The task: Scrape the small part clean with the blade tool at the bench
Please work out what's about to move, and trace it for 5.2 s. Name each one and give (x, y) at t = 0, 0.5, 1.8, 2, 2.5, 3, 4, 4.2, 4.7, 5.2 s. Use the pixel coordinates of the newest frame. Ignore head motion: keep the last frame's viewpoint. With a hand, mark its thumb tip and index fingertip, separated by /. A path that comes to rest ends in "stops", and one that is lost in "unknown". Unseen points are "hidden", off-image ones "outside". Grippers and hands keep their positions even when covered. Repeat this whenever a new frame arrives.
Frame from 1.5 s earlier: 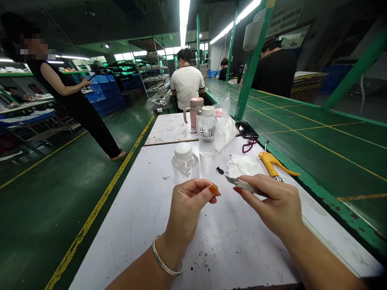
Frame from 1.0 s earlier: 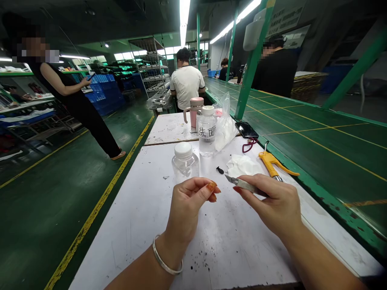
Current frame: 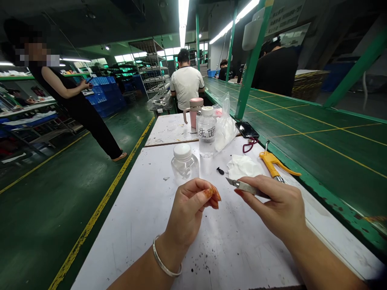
silver craft knife: (246, 187) (246, 188) (244, 187) (244, 188) (239, 196) (239, 191) (240, 190) (241, 191) (248, 193) (236, 194)
left hand: (212, 190)/(215, 196) (215, 191)/(217, 197) (219, 189)/(218, 190) (218, 189)/(217, 190) (217, 189)/(216, 190) (219, 194)/(218, 197) (212, 186)/(212, 188) (213, 187)/(213, 190) (220, 193)/(221, 194) (221, 194)/(227, 200)
right hand: (239, 188)/(238, 186) (239, 188)/(238, 186) (238, 189)/(236, 186) (237, 188)/(236, 186) (233, 197)/(230, 193) (234, 193)/(231, 190) (235, 193)/(232, 189) (234, 193)/(232, 190) (244, 186)/(233, 186) (235, 194)/(240, 208)

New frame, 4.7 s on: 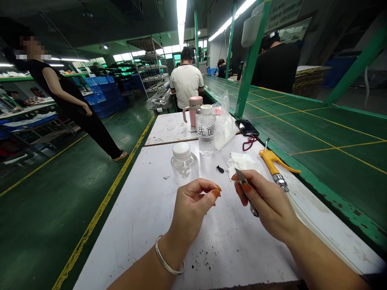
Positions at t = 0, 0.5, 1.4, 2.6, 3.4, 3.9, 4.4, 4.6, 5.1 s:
silver craft knife: (247, 191) (235, 192) hidden (236, 184) (236, 184) (236, 184) (234, 185) stops
left hand: (219, 191)/(220, 192) (220, 192)/(226, 198) (214, 184)/(226, 181) (222, 190)/(232, 180) (220, 187)/(229, 181) (219, 186)/(229, 182) (217, 185)/(226, 183) (218, 187)/(228, 187) (215, 184)/(224, 182)
right hand: (243, 184)/(232, 184) (234, 192)/(239, 206) (235, 185)/(225, 181) (234, 184)/(226, 181) (234, 183)/(228, 180) (233, 184)/(227, 181) (232, 184)/(227, 181) (234, 183)/(229, 178) (232, 185)/(226, 181)

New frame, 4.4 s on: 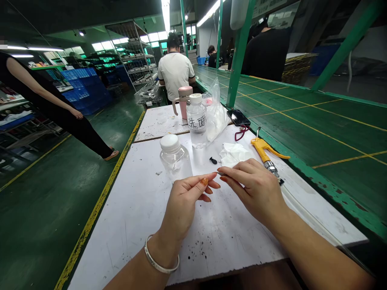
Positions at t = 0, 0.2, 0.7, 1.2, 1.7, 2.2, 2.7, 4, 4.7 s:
silver craft knife: (226, 176) (225, 175) (224, 175) (225, 176) (236, 181) (236, 182) (240, 181) (240, 178) (237, 177)
left hand: (209, 177)/(218, 174) (210, 178)/(219, 178) (206, 176)/(216, 173) (209, 181)/(219, 174) (207, 177)/(217, 175) (208, 179)/(219, 177) (208, 177)/(218, 175) (215, 182)/(225, 184) (212, 181)/(225, 182)
right hand: (224, 175)/(219, 172) (226, 173)/(220, 169) (223, 175)/(218, 172) (224, 176)/(220, 172) (225, 175)/(221, 174) (226, 175)/(221, 172) (227, 175)/(221, 172) (230, 171)/(226, 170) (233, 174)/(227, 172)

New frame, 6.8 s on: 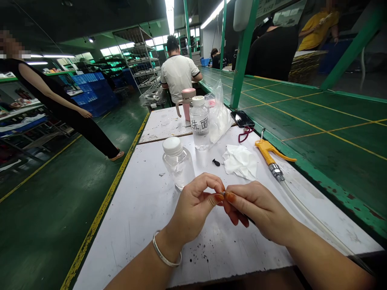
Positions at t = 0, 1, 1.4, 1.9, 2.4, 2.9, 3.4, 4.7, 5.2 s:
silver craft knife: (244, 215) (251, 219) (251, 218) (250, 218) (254, 218) hidden hidden hidden hidden
left hand: (225, 194)/(222, 199) (224, 193)/(223, 199) (224, 194)/(223, 200) (225, 196)/(223, 200) (226, 197)/(225, 202) (220, 190)/(220, 197) (226, 200)/(223, 199) (208, 177)/(206, 185) (208, 179)/(205, 185)
right hand: (224, 195)/(233, 220) (225, 192)/(232, 218) (225, 194)/(230, 218) (225, 195)/(230, 218) (228, 194)/(232, 218) (236, 193)/(222, 208) (228, 198)/(229, 207) (232, 187)/(225, 196) (229, 191)/(224, 199)

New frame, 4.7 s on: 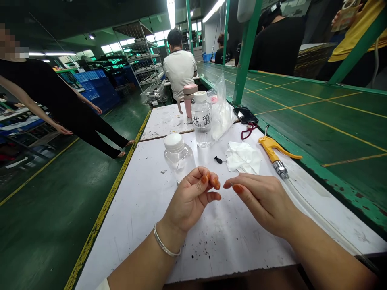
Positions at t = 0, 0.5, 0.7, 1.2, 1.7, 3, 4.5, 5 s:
left hand: (211, 174)/(208, 182) (210, 176)/(207, 182) (212, 180)/(207, 185) (212, 182)/(209, 188) (224, 191)/(215, 184) (223, 193)/(219, 168) unknown
right hand: (235, 185)/(228, 194) (232, 188)/(227, 197) (234, 188)/(227, 197) (233, 189)/(227, 198) (236, 189)/(229, 201) (232, 189)/(231, 206) (224, 176)/(223, 190) unknown

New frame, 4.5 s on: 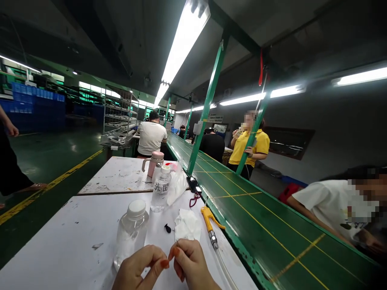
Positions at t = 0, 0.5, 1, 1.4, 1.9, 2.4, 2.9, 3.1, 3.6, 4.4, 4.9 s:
silver craft knife: hidden hidden (183, 253) (182, 247) (186, 240) (186, 238) (177, 244) (162, 235) (162, 233) (159, 235) (158, 242)

